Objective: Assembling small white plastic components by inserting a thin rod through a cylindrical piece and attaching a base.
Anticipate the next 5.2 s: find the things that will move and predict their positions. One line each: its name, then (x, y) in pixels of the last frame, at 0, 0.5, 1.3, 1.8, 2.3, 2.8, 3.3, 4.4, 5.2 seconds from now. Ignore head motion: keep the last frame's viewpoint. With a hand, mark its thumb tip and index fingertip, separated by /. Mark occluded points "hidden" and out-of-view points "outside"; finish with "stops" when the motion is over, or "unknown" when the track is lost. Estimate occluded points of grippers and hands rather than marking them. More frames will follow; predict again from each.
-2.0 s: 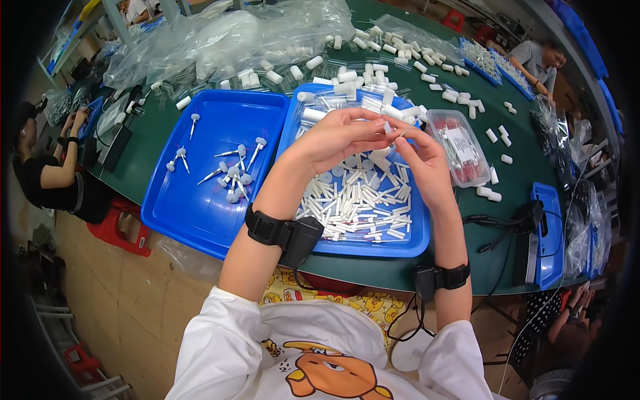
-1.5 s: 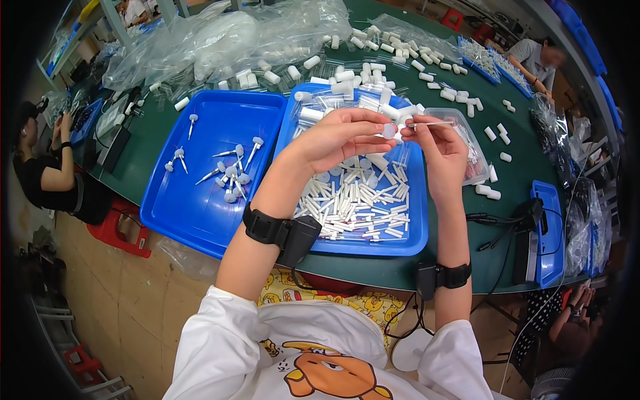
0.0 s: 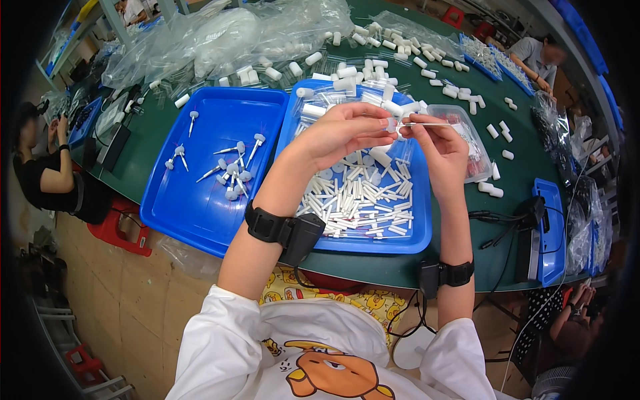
grey round base disc: (392, 124) (393, 129) (391, 135) (388, 133) (379, 124) (370, 116) (361, 107) (362, 103) (380, 125)
thin rod with red wires: (424, 124) (419, 133) (415, 138) (412, 136) (383, 116) (383, 116) (373, 118) (380, 111) (390, 129)
small white tube: hidden hidden hidden hidden hidden (382, 187) (393, 137) (399, 127) (394, 131)
left hand: (383, 121)/(388, 116) (386, 127)/(392, 119) (388, 130)/(388, 129) (385, 129)/(387, 128) (367, 107)/(370, 103) (365, 103)/(371, 107) (363, 95)/(363, 108) (360, 93)/(369, 104) (380, 112)/(386, 133)
right hand: (415, 130)/(410, 116) (404, 137)/(404, 126) (401, 143)/(398, 132) (397, 140)/(395, 130) (386, 166)/(390, 157) (381, 195)/(382, 186) (395, 147)/(397, 139) (403, 135)/(404, 127) (399, 139)/(399, 129)

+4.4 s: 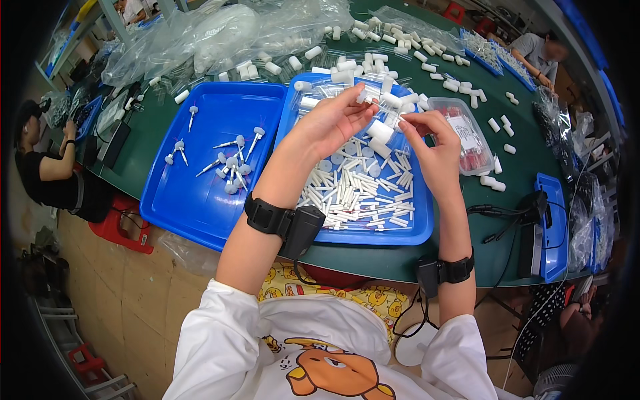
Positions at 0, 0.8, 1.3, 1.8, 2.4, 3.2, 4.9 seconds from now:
grey round base disc: (362, 95) (380, 117) (378, 122) (380, 124) (357, 89) (215, 73) (162, 160)
thin rod with red wires: (380, 103) (390, 121) (388, 127) (396, 128) (372, 105) (230, 62) (172, 147)
small white tube: (400, 119) (394, 122) (390, 128) (400, 128) (374, 108) (232, 60) (172, 147)
thin rod with red wires: hidden hidden hidden hidden hidden (370, 208) (388, 136)
left hand: (360, 85)/(369, 97) (381, 104)/(387, 126) (381, 109)/(379, 133) (382, 112)/(384, 133) (354, 77)/(364, 86) (202, 69)/(221, 74) (359, 166)/(356, 146)
right hand: (403, 127)/(405, 119) (399, 130)/(400, 120) (395, 135)/(395, 124) (396, 133)/(397, 125) (386, 136)/(388, 120) (375, 212)/(374, 204) (388, 141)/(380, 132)

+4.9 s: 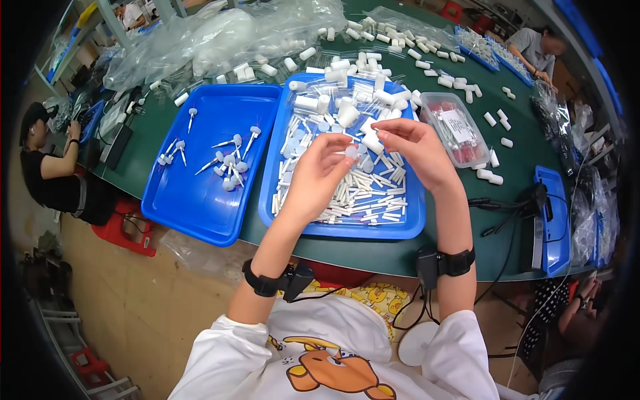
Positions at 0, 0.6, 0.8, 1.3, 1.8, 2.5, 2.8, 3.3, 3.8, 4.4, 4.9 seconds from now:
thin rod with red wires: (380, 131) (374, 138) (386, 148) (384, 150) (379, 148) (376, 149) (376, 144) (376, 142) (375, 143) (375, 143) (372, 149)
left hand: (353, 161)/(350, 142) (340, 155)/(340, 153) (333, 152)/(339, 141) (337, 156)/(341, 142) (335, 153)/(340, 146) (340, 157)/(341, 144) (340, 157)/(341, 143) (340, 155)/(342, 143) (335, 150)/(340, 140) (331, 146)/(342, 140) (337, 150)/(344, 144)
right hand: (380, 135)/(373, 127) (377, 142)/(370, 136) (374, 151)/(366, 146) (371, 155)/(365, 148) (372, 154)/(365, 147) (372, 155)/(365, 148) (372, 150)/(365, 142) (371, 150)/(364, 141) (373, 152)/(367, 142) (371, 151)/(365, 143) (368, 156)/(363, 147)

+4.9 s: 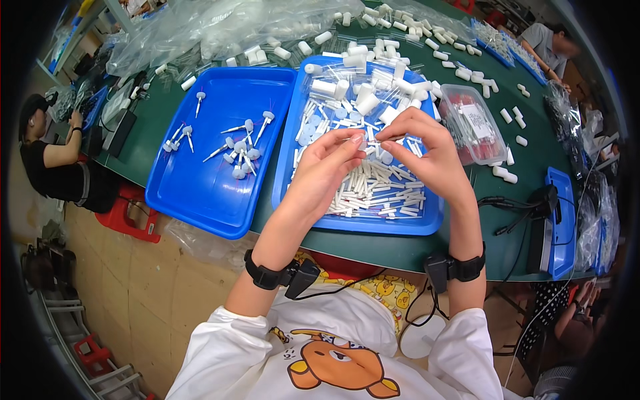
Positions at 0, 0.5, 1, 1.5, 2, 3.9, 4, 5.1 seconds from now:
grey round base disc: (361, 141) (367, 145) (367, 145) (355, 142) (351, 141) (369, 151) (370, 151) (371, 144)
thin rod with red wires: (393, 140) (388, 143) (392, 142) (374, 144) (370, 144) (376, 156) (376, 155) (374, 149)
small white tube: hidden hidden hidden (394, 175) (390, 147) (377, 155) (377, 155) (376, 150)
left hand: (356, 140)/(362, 133) (368, 156)/(363, 137) (373, 157)/(366, 138) (363, 150)/(353, 133) (359, 146)/(351, 134) (367, 147)/(376, 154) (367, 147)/(375, 153) (367, 135)/(375, 157)
right hand: (389, 147)/(383, 138) (379, 151)/(377, 142) (376, 143)/(371, 144) (397, 180)/(400, 170) (395, 153)/(397, 146) (382, 157)/(380, 144) stops

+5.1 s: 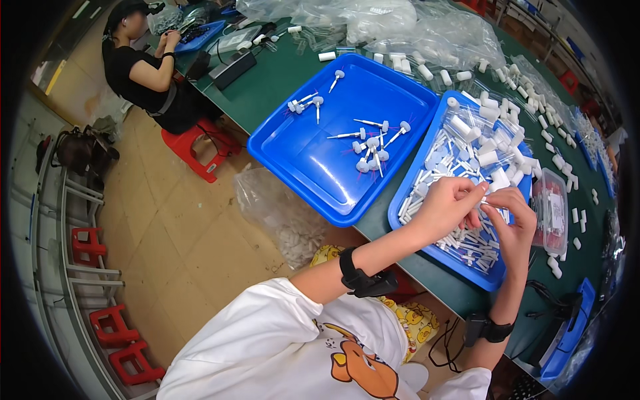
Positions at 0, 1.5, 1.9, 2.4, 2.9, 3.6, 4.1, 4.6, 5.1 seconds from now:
grey round base disc: (483, 195) (333, 144) stops
thin rod with red wires: (487, 202) (348, 154) stops
small white tube: (488, 203) (348, 154) stops
thin rod with red wires: hidden hidden hidden hidden hidden hidden (466, 239) (476, 244) (492, 236)
small white tube: hidden hidden hidden hidden hidden hidden hidden (442, 200) (454, 210)
left hand: (486, 188)/(481, 207) (441, 208)/(443, 202) (433, 208)/(442, 201) (433, 208)/(442, 198) (431, 210)/(439, 202) (430, 211)/(440, 202) (434, 212)/(442, 204) (437, 207)/(449, 196) (448, 207)/(454, 195)
right hand: (485, 211)/(489, 201) (501, 192)/(502, 186) (498, 192)/(499, 187) (500, 188)/(500, 184) (501, 192)/(501, 188) (490, 220)/(494, 215) (461, 248)/(464, 240) (486, 254)/(491, 247) (490, 249)/(499, 233)

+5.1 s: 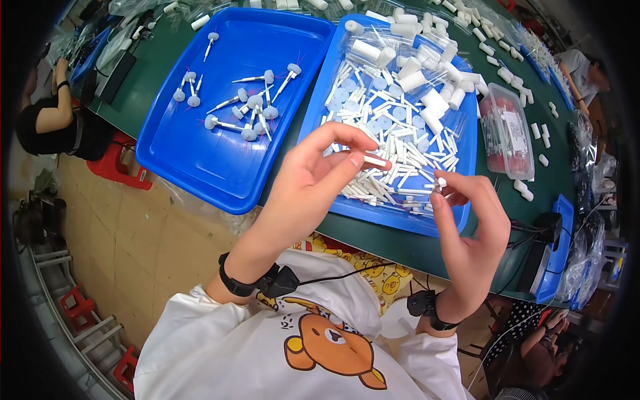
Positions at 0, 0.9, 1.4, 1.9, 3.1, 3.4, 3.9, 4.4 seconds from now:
thin rod with red wires: (436, 183) (459, 199) (441, 206) (415, 217) (431, 240) (426, 240) (424, 242) (419, 241)
small white tube: (373, 161) (402, 195) (396, 205) (396, 214) (427, 241) (422, 242) (421, 246) (415, 249)
left hand: (363, 159)/(370, 141) (396, 206)/(404, 187) (392, 216)/(400, 200) (395, 224)/(402, 209) (359, 209)/(368, 210) (370, 219)/(385, 226) (348, 158)/(346, 147) (344, 157)/(344, 137)
right hand: (437, 199)/(446, 179) (476, 204)/(482, 177) (452, 212)/(463, 190) (413, 227)/(424, 205) (449, 237)/(448, 223) (444, 236)/(442, 222) (430, 231)/(435, 206) (412, 234)/(424, 214)

